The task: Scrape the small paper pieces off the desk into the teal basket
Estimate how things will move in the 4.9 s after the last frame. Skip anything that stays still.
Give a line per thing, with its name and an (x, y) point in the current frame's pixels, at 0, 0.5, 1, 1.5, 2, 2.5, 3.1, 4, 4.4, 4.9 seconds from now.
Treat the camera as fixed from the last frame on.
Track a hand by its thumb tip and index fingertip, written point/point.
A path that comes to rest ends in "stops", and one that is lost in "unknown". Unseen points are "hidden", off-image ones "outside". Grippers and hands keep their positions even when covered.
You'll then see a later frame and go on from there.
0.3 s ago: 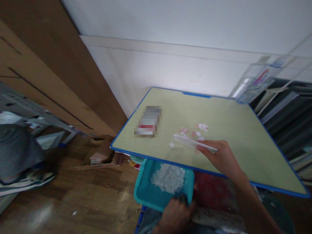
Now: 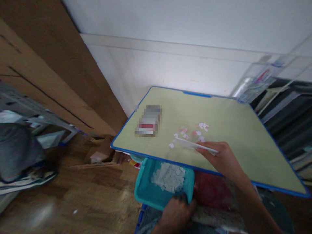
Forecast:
white plastic scraper: (196, 146) (180, 145) (182, 152) (185, 157) (185, 145) (175, 145) (229, 126) (202, 139) (237, 147) (228, 154)
pile of pink and white paper scraps: (199, 131) (199, 131) (199, 131) (199, 131) (199, 131) (199, 131) (199, 131) (209, 137) (211, 139) (211, 139)
small white paper piece: (172, 146) (163, 142) (162, 155) hidden hidden hidden hidden hidden hidden hidden
left hand: (193, 220)/(191, 207) (193, 220)/(191, 208) (192, 220)/(192, 207) (192, 220)/(191, 208) (193, 220)/(192, 206) (191, 219)/(190, 205) (190, 219)/(190, 204) (189, 221)/(192, 199) (190, 220)/(192, 202) (190, 220)/(191, 203)
right hand: (198, 151)/(192, 148) (184, 147)/(178, 146) (186, 153)/(179, 153) (189, 159)/(183, 161) (190, 142)/(191, 148) (180, 144)/(182, 150) (233, 129)/(234, 132) (211, 138)/(201, 136) (240, 152)/(230, 149) (236, 159)/(225, 155)

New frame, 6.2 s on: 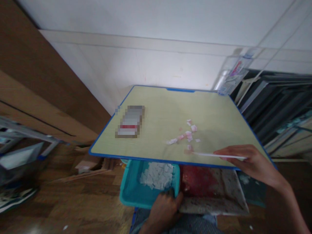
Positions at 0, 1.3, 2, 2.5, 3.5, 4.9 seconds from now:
white plastic scraper: (221, 156) (217, 149) (212, 145) (203, 140) (195, 125) (196, 149)
pile of pink and white paper scraps: (188, 134) (188, 134) (188, 134) (188, 134) (189, 130) (192, 128)
right hand: (224, 160)/(214, 156) (222, 152)/(212, 151) (216, 149)/(209, 147) (210, 145)/(205, 144) (198, 128)/(193, 129) (204, 151)/(194, 147)

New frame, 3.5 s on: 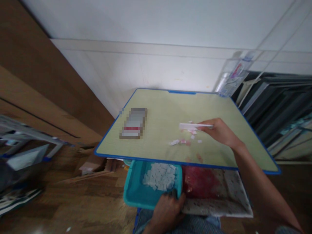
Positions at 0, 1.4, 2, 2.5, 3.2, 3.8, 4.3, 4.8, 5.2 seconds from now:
white plastic scraper: (196, 126) (197, 149) (213, 159) (226, 142) (216, 156) (208, 140) (206, 140) (219, 149) (229, 145)
right hand: (199, 129)/(195, 130) (206, 151)/(196, 147) (230, 162)/(216, 160) (232, 143)/(233, 146) (225, 161)/(223, 163) (213, 145)/(209, 143) (211, 145)/(207, 144) (226, 156)/(220, 154) (233, 152)/(229, 148)

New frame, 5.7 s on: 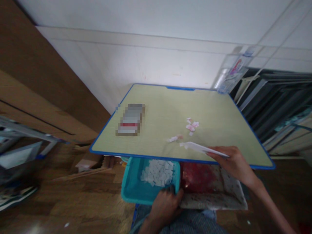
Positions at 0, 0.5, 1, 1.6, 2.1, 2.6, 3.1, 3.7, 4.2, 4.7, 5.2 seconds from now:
white plastic scraper: (205, 150) (177, 149) (190, 144) (197, 141) (199, 145) (201, 135) (205, 145) (204, 144) (201, 143) (192, 151) (221, 145)
right hand: (210, 156)/(204, 154) (180, 152)/(174, 152) (194, 149)/(189, 147) (201, 144)/(195, 143) (206, 150)/(198, 148) (206, 138)/(200, 136) (210, 148)/(201, 145) (209, 147)/(200, 144) (208, 146)/(199, 143) (202, 149)/(193, 149) (229, 145)/(222, 145)

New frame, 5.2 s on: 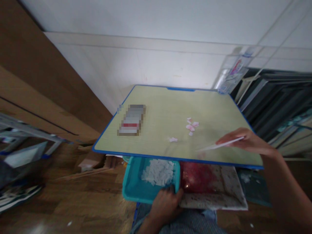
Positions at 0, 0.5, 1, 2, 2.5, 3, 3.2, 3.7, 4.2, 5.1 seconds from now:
white plastic scraper: (220, 145) (209, 140) (212, 152) (199, 138) (199, 139) (211, 139) (210, 142) (207, 154) (185, 159) (187, 148)
small white paper piece: hidden hidden hidden hidden hidden (186, 144) (186, 144) (183, 149) (165, 153) (163, 152)
right hand: (228, 145)/(221, 144) (214, 139)/(213, 139) (220, 156)/(218, 157) (204, 142)/(199, 142) (203, 141)/(198, 141) (216, 143)/(212, 143) (215, 146)/(211, 145) (213, 156)/(202, 154) (196, 162)/(182, 161) (191, 151)/(186, 152)

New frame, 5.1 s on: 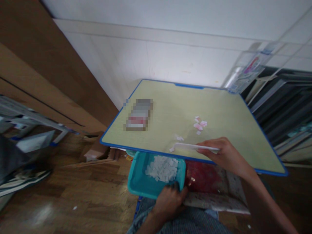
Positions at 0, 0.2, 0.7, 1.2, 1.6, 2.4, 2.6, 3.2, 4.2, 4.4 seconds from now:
white plastic scraper: (196, 147) (196, 146) (196, 146) (189, 142) (185, 147) (214, 139) (204, 138) (208, 138) (210, 141) (207, 138)
small white paper piece: (172, 150) (172, 150) (171, 146) (168, 141) hidden hidden hidden hidden hidden hidden
right hand: (200, 151)/(195, 151) (200, 150)/(194, 151) (198, 150)/(191, 148) (192, 145)/(186, 144) (187, 151)/(180, 150) (219, 145)/(213, 144) (210, 142)/(206, 142) (213, 142)/(208, 141) (213, 144)/(209, 145) (213, 144)/(209, 144)

